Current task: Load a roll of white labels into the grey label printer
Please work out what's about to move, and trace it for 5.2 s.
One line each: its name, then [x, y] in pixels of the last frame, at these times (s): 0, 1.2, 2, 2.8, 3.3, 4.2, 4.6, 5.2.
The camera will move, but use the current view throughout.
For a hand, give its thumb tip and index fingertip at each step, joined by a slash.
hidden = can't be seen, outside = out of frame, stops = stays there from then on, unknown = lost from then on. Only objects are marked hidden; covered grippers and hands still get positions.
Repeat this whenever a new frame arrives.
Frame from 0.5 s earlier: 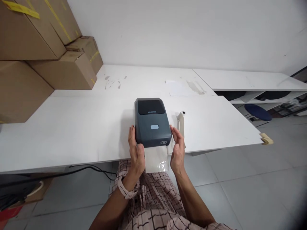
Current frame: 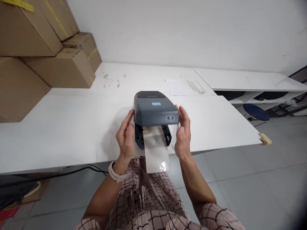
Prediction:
grey label printer: [154, 116] [152, 108] [149, 106] [150, 107] [150, 106] [150, 106] [151, 107] [152, 123]
large white label roll: [155, 147] [171, 108] stops
small white label roll: hidden hidden [181, 117] [149, 124] stops
left hand: [133, 125]/[130, 111] [139, 122]/[135, 110] [139, 121]/[136, 110] [141, 121]/[136, 109] [144, 120]/[135, 106] [149, 131]/[134, 117] [149, 148]/[134, 131] [144, 132]/[137, 120]
right hand: [178, 128]/[180, 106] [169, 116]/[158, 86] [182, 118]/[178, 112] [152, 133]/[146, 128] [149, 143]/[144, 136] [164, 132]/[157, 117] [178, 54]/[157, 58] [164, 129]/[168, 116]

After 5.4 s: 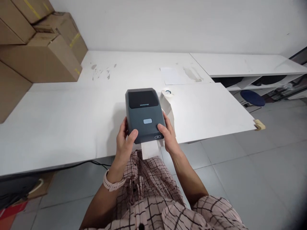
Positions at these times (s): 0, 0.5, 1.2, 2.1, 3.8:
grey label printer: [145, 116] [145, 116] [143, 115] [143, 96] [143, 99]
large white label roll: [167, 98] [167, 98] [167, 98] hidden [167, 88]
left hand: [136, 127]/[129, 114] [147, 145]/[142, 160] [130, 139]/[125, 126] [137, 114]/[128, 98] [133, 116]/[126, 98]
right hand: [157, 124]/[161, 111] [158, 123]/[160, 112] [145, 134]/[142, 125] [143, 90]/[136, 87] [160, 87]/[155, 81]

